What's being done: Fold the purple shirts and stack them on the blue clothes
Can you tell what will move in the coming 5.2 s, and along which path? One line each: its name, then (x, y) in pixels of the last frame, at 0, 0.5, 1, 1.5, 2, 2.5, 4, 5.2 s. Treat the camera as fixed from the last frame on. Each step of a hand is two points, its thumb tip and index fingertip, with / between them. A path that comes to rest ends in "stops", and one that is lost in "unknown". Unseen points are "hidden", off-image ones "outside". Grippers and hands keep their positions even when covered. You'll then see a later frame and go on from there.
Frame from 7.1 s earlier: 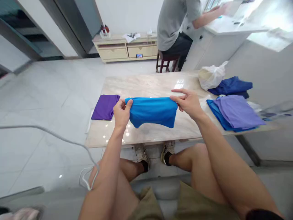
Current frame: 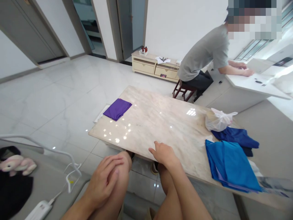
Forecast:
purple jersey with pink striped sleeve: (117, 109) (117, 109) (117, 109) (117, 109) (119, 107) (128, 106) (150, 122) (154, 129)
left hand: (116, 169)/(124, 163) (116, 168)/(124, 163) (116, 165)/(125, 160) (118, 147)/(122, 148) (120, 116)/(119, 114) (130, 95)/(129, 95) (153, 110)/(149, 114) (143, 104)/(141, 107)
right hand: (150, 148)/(155, 147) (148, 149)/(153, 146) (148, 147)/(152, 145) (151, 146)/(156, 144) (158, 144)/(162, 143) (160, 142)/(163, 141) (160, 121)/(156, 121) (163, 126)/(162, 131)

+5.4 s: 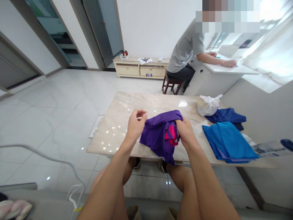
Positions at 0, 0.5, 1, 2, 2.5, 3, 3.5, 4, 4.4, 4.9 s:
purple jersey with pink striped sleeve: (160, 133) (159, 128) (156, 135) (153, 137) (156, 141) (178, 120) (154, 171) (162, 158) (163, 144) (153, 125)
left hand: (147, 114)/(145, 113) (157, 117)/(156, 117) (156, 112)/(156, 118) (157, 112)/(155, 118) (145, 137)/(143, 135) (109, 91)/(105, 100) (147, 120)/(147, 122) (133, 148)/(119, 137) (104, 124)/(104, 113) (133, 100)/(124, 97)
right hand: (172, 117)/(170, 119) (168, 114)/(163, 112) (157, 121)/(157, 120) (155, 131)/(152, 127) (179, 120)/(175, 115) outside/(288, 98) (200, 195)/(209, 163) (250, 120)/(227, 122) (240, 139)/(236, 132) (191, 97)/(194, 96)

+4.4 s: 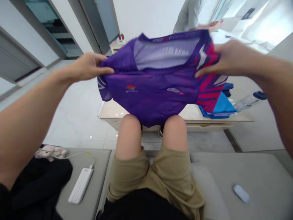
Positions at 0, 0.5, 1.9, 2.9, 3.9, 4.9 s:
purple jersey with pink striped sleeve: (153, 86) (149, 90) (153, 98) (153, 92) (152, 87) (151, 102)
left hand: (112, 64)/(110, 67) (131, 68)/(124, 68) (142, 92)/(140, 88) (142, 108)/(142, 107) (133, 97)/(136, 96) (131, 113)/(132, 113)
right hand: (198, 63)/(202, 67) (180, 61)/(183, 62) (160, 93)/(164, 89) (163, 108)/(163, 106) (164, 97)/(159, 96) (171, 117)/(171, 117)

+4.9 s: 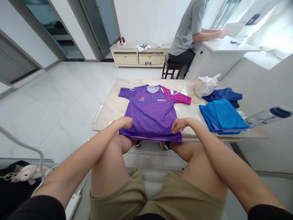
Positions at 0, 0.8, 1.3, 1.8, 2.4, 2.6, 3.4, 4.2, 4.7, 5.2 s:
left hand: (129, 126)/(130, 126) (133, 124)/(133, 113) (133, 124)/(133, 117) (136, 122)/(133, 120) (139, 120)/(139, 112) (138, 119)/(135, 113) (140, 120)/(140, 112) (140, 101)/(143, 101) (144, 97)/(144, 97) (122, 105)/(117, 103)
right hand: (174, 133)/(173, 132) (170, 123)/(169, 117) (170, 124)/(168, 118) (168, 121)/(170, 120) (169, 120)/(167, 114) (170, 123)/(171, 119) (167, 121)/(166, 114) (168, 101)/(165, 101) (162, 96)/(162, 97) (194, 109)/(196, 110)

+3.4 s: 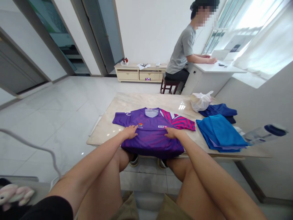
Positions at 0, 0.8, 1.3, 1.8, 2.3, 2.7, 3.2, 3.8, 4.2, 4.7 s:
left hand: (137, 134)/(138, 126) (138, 115)/(141, 115) (142, 111)/(142, 110) (120, 119)/(116, 116) (120, 117)/(119, 117) (114, 119)/(112, 119) (129, 119)/(130, 118) (141, 126)/(142, 121) (139, 131)/(141, 125) (138, 137)/(140, 129)
right hand: (165, 135)/(163, 128) (166, 115)/(163, 115) (160, 110)/(160, 110) (192, 123)/(194, 125) (187, 119)/(190, 121) (195, 122)/(196, 121) (177, 115)/(177, 114) (160, 126)/(160, 121) (159, 130)/(159, 124) (159, 135)/(160, 128)

